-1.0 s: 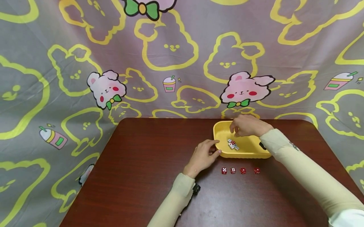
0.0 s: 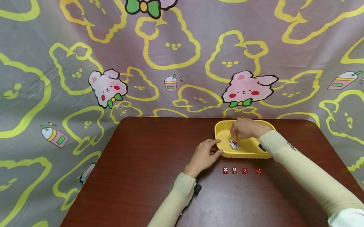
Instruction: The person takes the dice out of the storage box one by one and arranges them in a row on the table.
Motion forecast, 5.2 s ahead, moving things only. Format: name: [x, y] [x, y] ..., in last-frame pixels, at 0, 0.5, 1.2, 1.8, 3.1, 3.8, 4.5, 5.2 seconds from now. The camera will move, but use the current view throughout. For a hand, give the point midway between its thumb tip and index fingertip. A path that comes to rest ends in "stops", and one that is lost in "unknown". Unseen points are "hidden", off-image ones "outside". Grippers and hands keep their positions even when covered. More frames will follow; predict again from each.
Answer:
red die: [234, 143] [234, 143] [235, 142] [235, 142] [234, 141] [235, 138] [236, 135] [235, 135]

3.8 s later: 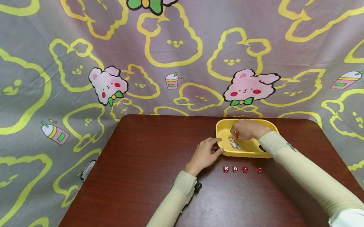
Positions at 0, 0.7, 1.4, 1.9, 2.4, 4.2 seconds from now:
red die: [236, 137] [237, 134] [237, 134] [237, 135] [238, 137] [245, 148]
right hand: [238, 140] [238, 138] [238, 137] [239, 139] [240, 141] [247, 150]

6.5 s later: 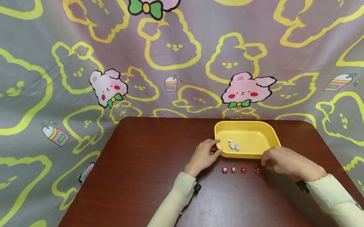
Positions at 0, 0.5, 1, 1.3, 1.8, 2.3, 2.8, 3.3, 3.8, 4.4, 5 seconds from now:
right hand: [267, 168] [272, 170] [276, 170] [276, 171] [275, 172] [274, 173] [270, 173] [268, 171] [260, 164] [252, 155] [246, 150]

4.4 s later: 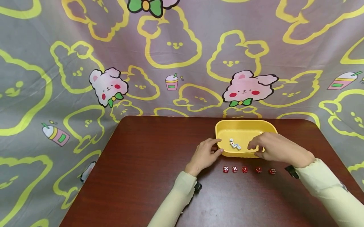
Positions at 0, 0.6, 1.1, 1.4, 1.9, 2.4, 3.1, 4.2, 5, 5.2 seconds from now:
right hand: [254, 154] [247, 149] [244, 143] [240, 140] [236, 138] [234, 135] [232, 135] [232, 139] stops

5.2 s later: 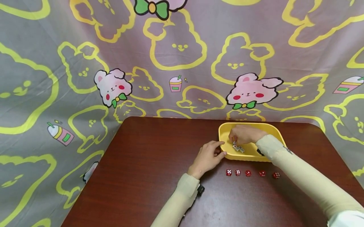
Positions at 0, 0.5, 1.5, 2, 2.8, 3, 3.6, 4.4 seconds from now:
white die: [234, 143] [234, 143] [234, 142] [237, 140] [239, 135] [238, 135] [237, 136] [235, 143]
right hand: [235, 144] [236, 144] [236, 143] [238, 141] [241, 137] [240, 137] [238, 139] [236, 145]

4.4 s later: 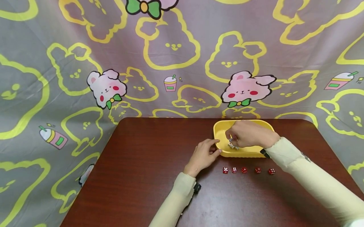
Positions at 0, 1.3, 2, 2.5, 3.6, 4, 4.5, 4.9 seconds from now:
white die: [230, 141] [228, 156] [228, 167] [227, 173] [228, 180] stops
right hand: [232, 143] [230, 158] [230, 170] [229, 175] [230, 182] stops

